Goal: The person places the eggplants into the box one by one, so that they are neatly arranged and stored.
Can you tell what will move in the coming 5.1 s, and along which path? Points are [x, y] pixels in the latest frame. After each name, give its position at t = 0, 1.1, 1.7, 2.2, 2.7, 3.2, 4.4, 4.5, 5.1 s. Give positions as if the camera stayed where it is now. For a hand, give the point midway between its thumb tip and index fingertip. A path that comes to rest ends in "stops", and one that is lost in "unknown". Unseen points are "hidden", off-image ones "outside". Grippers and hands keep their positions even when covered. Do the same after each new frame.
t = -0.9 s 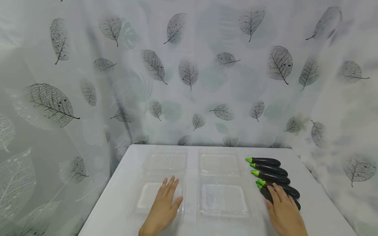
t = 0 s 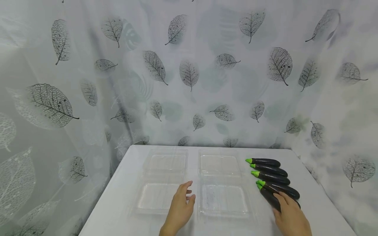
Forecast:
dark eggplant with green stem: [272, 199] [272, 199] [274, 200] [274, 200] [273, 197] [271, 194] [252, 184] [250, 184] [243, 183]
right hand: [277, 202] [282, 209] [282, 211] [283, 211] [282, 206] [280, 200] [262, 190] [260, 189] [253, 188]

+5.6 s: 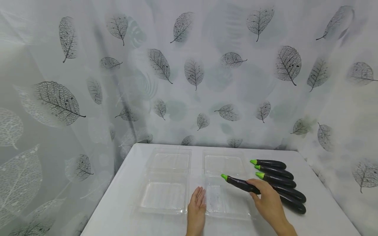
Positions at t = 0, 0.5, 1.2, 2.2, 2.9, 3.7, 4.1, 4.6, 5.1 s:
dark eggplant with green stem: [242, 184] [237, 184] [232, 185] [231, 188] stops
right hand: [251, 188] [246, 187] [242, 187] [240, 190] [240, 189] [246, 187] [254, 189] [261, 192] [271, 196]

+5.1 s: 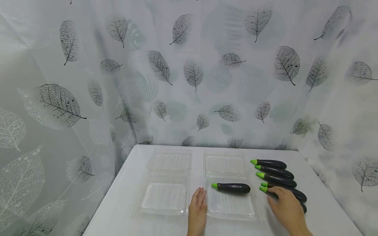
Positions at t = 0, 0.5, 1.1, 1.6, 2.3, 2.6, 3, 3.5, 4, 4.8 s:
dark eggplant with green stem: [276, 195] [281, 197] [281, 198] [280, 197] [280, 192] [278, 191] [274, 188] [267, 186] [259, 185] [244, 184]
right hand: [271, 196] [281, 199] [286, 200] [285, 200] [284, 194] [282, 194] [278, 190] [270, 187] [262, 187] [248, 186]

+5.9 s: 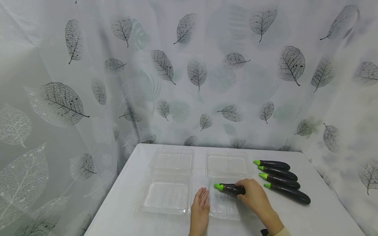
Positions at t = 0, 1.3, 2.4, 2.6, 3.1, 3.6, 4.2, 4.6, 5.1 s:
dark eggplant with green stem: [234, 190] [234, 196] [236, 199] stops
right hand: [239, 192] [237, 198] [242, 192] [245, 190] [255, 187] [268, 188] [284, 188] [288, 192] [291, 193]

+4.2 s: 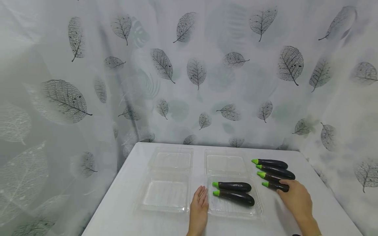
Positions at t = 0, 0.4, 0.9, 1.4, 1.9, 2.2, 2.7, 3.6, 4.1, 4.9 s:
dark eggplant with green stem: [282, 187] [283, 188] [284, 189] [284, 191] [285, 190] [284, 189] [284, 188] [277, 187] [271, 189] [258, 193]
right hand: [282, 186] [286, 190] [288, 191] [289, 193] [288, 192] [288, 190] [287, 189] [279, 188] [274, 191] [261, 196]

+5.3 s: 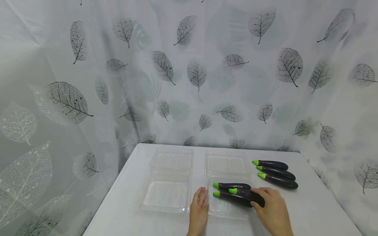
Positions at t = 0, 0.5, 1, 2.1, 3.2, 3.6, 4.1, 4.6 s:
dark eggplant with green stem: [249, 195] [239, 198] [233, 201] [234, 206] [238, 209] stops
left hand: [206, 195] [207, 195] [206, 195] [207, 194] [205, 188] [201, 177] [202, 166] [205, 167]
right hand: [253, 197] [243, 201] [238, 204] [239, 206] [249, 193] [255, 181] [258, 173] [257, 171]

